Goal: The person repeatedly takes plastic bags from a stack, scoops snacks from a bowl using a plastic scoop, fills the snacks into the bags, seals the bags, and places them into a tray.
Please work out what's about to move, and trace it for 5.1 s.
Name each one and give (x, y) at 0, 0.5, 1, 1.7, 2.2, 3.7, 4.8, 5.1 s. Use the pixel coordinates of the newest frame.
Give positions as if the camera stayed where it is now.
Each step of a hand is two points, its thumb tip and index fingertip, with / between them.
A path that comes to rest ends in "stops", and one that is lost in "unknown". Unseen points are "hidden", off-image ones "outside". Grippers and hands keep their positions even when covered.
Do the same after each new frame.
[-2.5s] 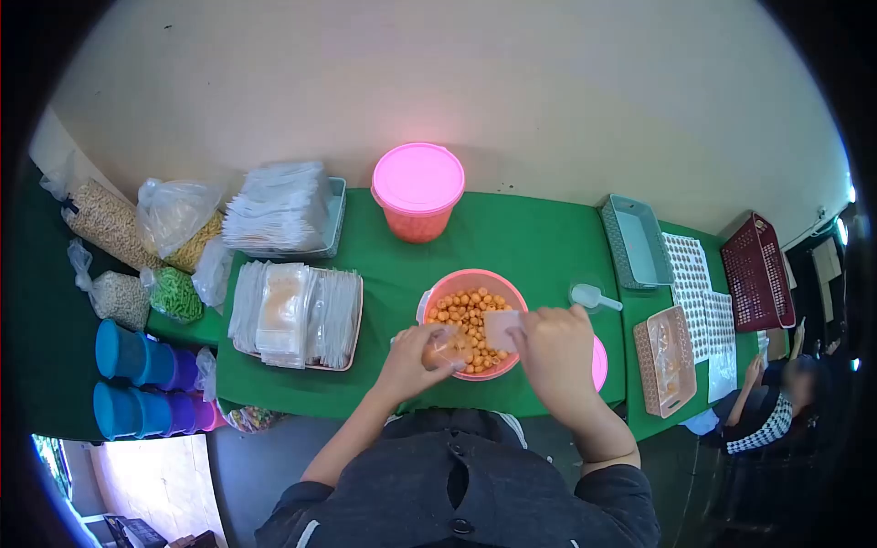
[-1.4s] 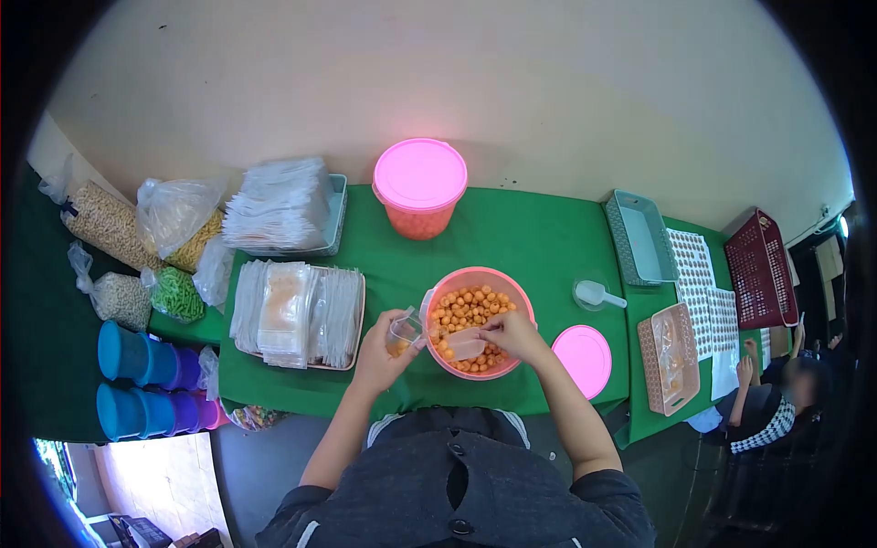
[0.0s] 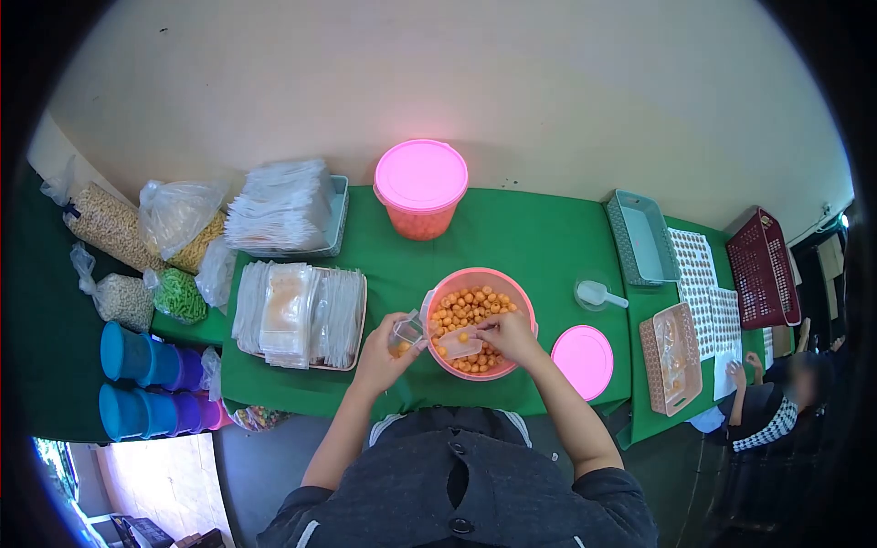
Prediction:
translucent pink plastic scoop: (463, 342) (475, 326) (488, 322) (486, 333) (494, 319) stops
clear zip bag: (406, 336) (407, 337) (424, 344) (394, 360) (453, 360) (673, 355) hidden hidden
clear zip bag: hidden hidden hidden hidden hidden (287, 305) (440, 338) (438, 355)
left hand: (424, 346)/(408, 319) (426, 346)/(410, 321) (440, 357)/(423, 324) (373, 326)/(387, 299) (439, 339)/(445, 332) (293, 335)/(293, 323) (458, 354)/(459, 314) (455, 360)/(455, 346)
right hand: (475, 334)/(478, 330) (491, 322)/(495, 316) (513, 314)/(514, 310) (502, 331)/(502, 324) (457, 345)/(450, 333) (642, 312)/(644, 304) (466, 359)/(466, 349) (470, 355)/(471, 341)

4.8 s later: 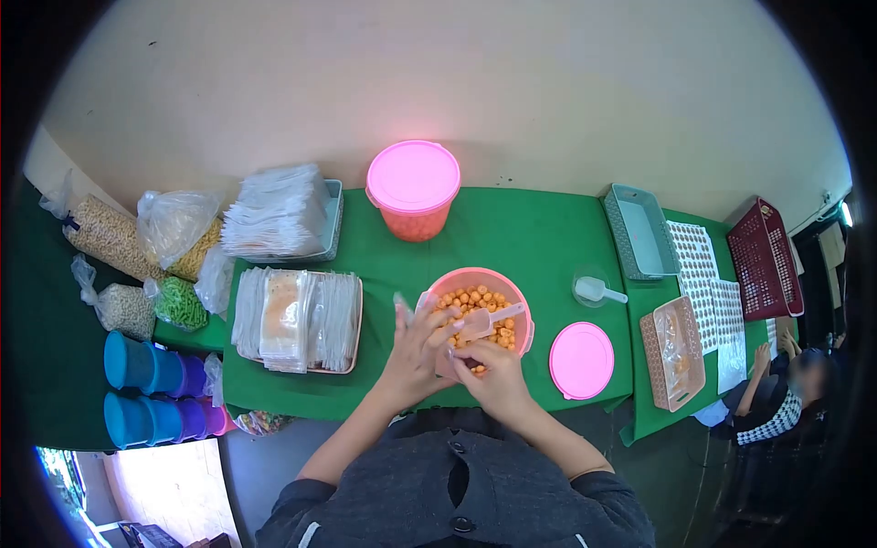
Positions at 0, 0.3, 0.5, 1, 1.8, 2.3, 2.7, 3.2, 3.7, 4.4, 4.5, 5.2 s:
translucent pink plastic scoop: (482, 322) (482, 322) (482, 322) (482, 322) (482, 300) (461, 311) (463, 308) (478, 327) (485, 317) (457, 330) (456, 330) (449, 326)
clear zip bag: (432, 340) (430, 357) (410, 352) (384, 361) (356, 372) (355, 362) (354, 349) (436, 344) (432, 345) (395, 333) stops
left hand: (452, 356)/(450, 316) (449, 362)/(447, 347) (407, 349)/(391, 325) (331, 344)/(341, 302) (291, 367)/(306, 307) (307, 363)/(315, 304) (342, 356)/(333, 301) (451, 366)/(445, 318) (448, 368)/(440, 325) (414, 345)/(396, 310) stops
right hand: (458, 360)/(458, 351) (462, 356)/(463, 342) (471, 319)/(463, 318) (482, 335)/(455, 346) (503, 303)/(500, 298) (479, 315)/(478, 311) (489, 312)/(493, 307) (514, 327)/(522, 323) (505, 324)/(519, 320) (475, 327)/(481, 323) stops

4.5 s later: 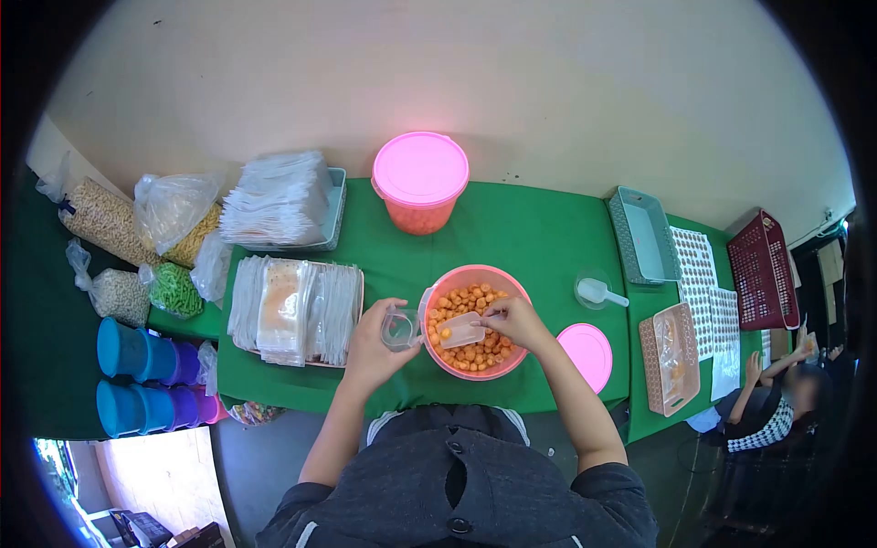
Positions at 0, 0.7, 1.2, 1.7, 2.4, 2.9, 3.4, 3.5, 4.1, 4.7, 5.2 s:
translucent pink plastic scoop: (463, 330) (456, 324) (477, 336) (503, 302) hidden hidden hidden hidden hidden hidden (479, 323)
clear zip bag: (400, 329) (398, 333) (443, 344) (418, 343) (462, 361) (456, 377) (489, 333) (483, 323) (470, 326) (472, 341) (476, 377)
left hand: (419, 343)/(401, 307) (417, 345)/(401, 310) (453, 364)/(446, 322) (449, 351)/(407, 316) (440, 323)/(454, 317) (433, 319)/(445, 321) (478, 377)/(483, 364) (471, 371)/(474, 353) (458, 356)/(451, 319) (462, 363)/(458, 328) (441, 340)/(447, 347)
right hand: (482, 324)/(487, 320) (476, 321)/(482, 316) (503, 328)/(513, 325) (522, 302)/(534, 302) (467, 325)/(458, 317) (481, 323)/(463, 320) (516, 301)/(508, 283) (486, 341)/(488, 303) (476, 360)/(473, 334) (493, 326)/(482, 316) (503, 347)/(484, 354)

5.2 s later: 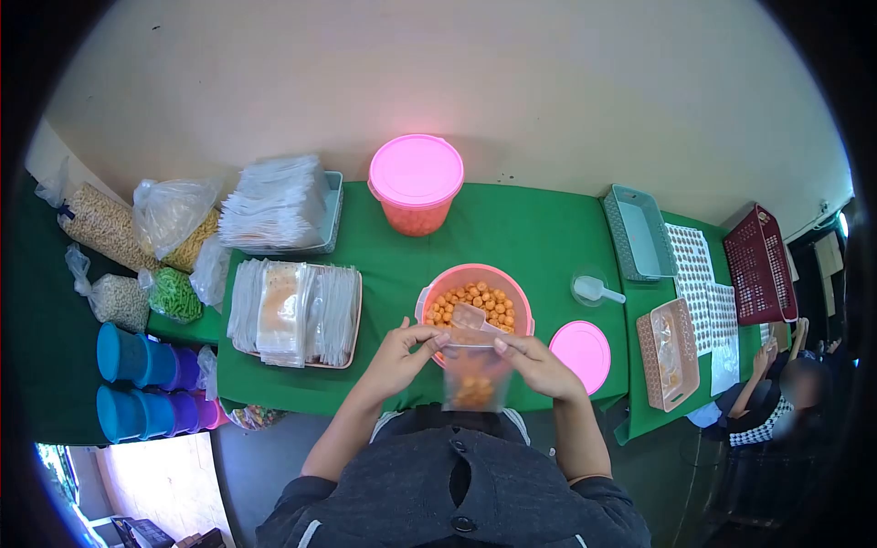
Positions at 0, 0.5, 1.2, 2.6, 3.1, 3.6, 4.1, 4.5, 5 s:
translucent pink plastic scoop: (474, 321) (474, 321) (474, 321) (474, 321) (474, 321) (474, 321) (474, 321) (472, 320) (480, 297)
clear zip bag: (474, 370) (667, 347) (665, 349) hidden hidden hidden hidden hidden hidden
clear zip bag: hidden (284, 300) (283, 308) (480, 323) (466, 320) (442, 339) (436, 342) (373, 331) (380, 339)
left hand: (439, 336)/(445, 343) (295, 336)/(272, 315) (262, 334)/(260, 324) (454, 343)/(455, 323) (475, 338)/(468, 295) (455, 342)/(428, 319) (446, 336)/(418, 302) (383, 334)/(350, 288) (407, 350)/(369, 296)
right hand: (501, 342)/(482, 350) (677, 371)/(670, 366) (595, 295)/(582, 303) (470, 352)/(476, 350) (483, 338)/(488, 331) (505, 321)/(493, 304) (473, 335)/(449, 340) (488, 334)/(496, 324) (500, 314)/(504, 313)

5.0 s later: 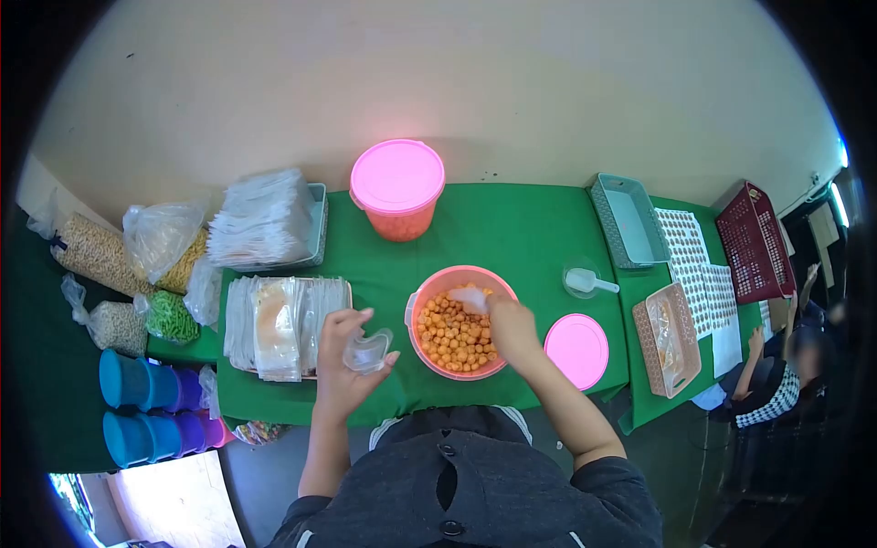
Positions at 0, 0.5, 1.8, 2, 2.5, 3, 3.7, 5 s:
translucent pink plastic scoop: (470, 299) (463, 310) (481, 329) (473, 334) (455, 332) (449, 337) (473, 328) (471, 332)
clear zip bag: (366, 351) (374, 343) (436, 338) (458, 342) (373, 322) (381, 322) (450, 342) (440, 368)
left hand: (394, 359)/(352, 309) (385, 357)/(368, 307) (459, 356)/(446, 307) (470, 362)/(457, 314) (397, 323)/(357, 290) (400, 326)/(365, 295) (463, 361)/(442, 310) (428, 356)/(437, 349)
right hand: (490, 315)/(494, 313) (465, 312)/(474, 311) (504, 321)/(516, 326) (499, 329)/(505, 329) (462, 321)/(474, 322) (459, 326)/(469, 327) (498, 329)/(506, 330) (466, 355)/(455, 353)

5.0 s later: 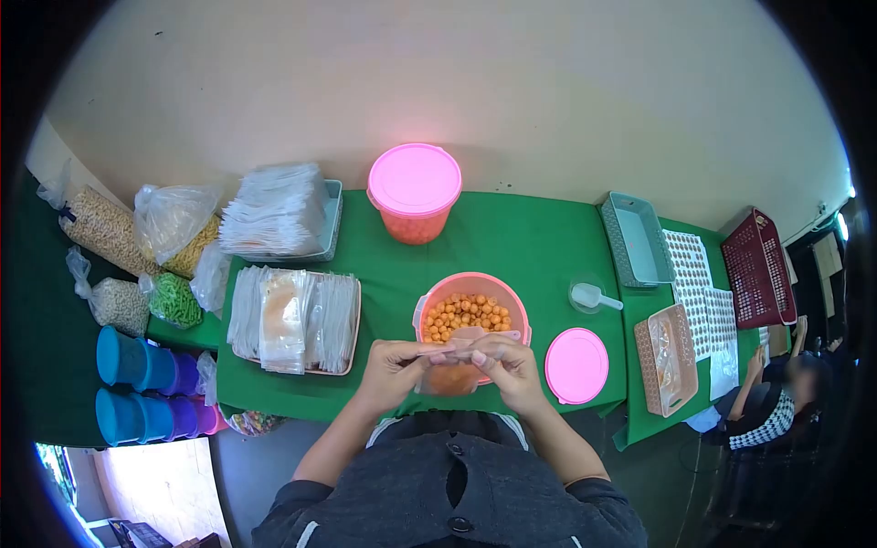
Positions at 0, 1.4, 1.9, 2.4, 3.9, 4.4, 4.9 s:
clear zip bag: (451, 367) (658, 323) (662, 349) (663, 361) hidden hidden hidden
clear zip bag: hidden (279, 311) (278, 310) (280, 313) (393, 323) (426, 343) (439, 350)
left hand: (438, 356)/(447, 349) (338, 345)/(329, 310) (296, 361)/(295, 336) (286, 349)/(289, 336) (457, 379)/(455, 331) (450, 366)/(442, 314) (450, 355)/(448, 325)
right hand: (476, 357)/(465, 354) (683, 339)/(682, 330) (676, 352)/(671, 346) (641, 291)/(639, 282) (452, 358)/(449, 340) (457, 353)/(450, 345) (444, 374)/(439, 364)

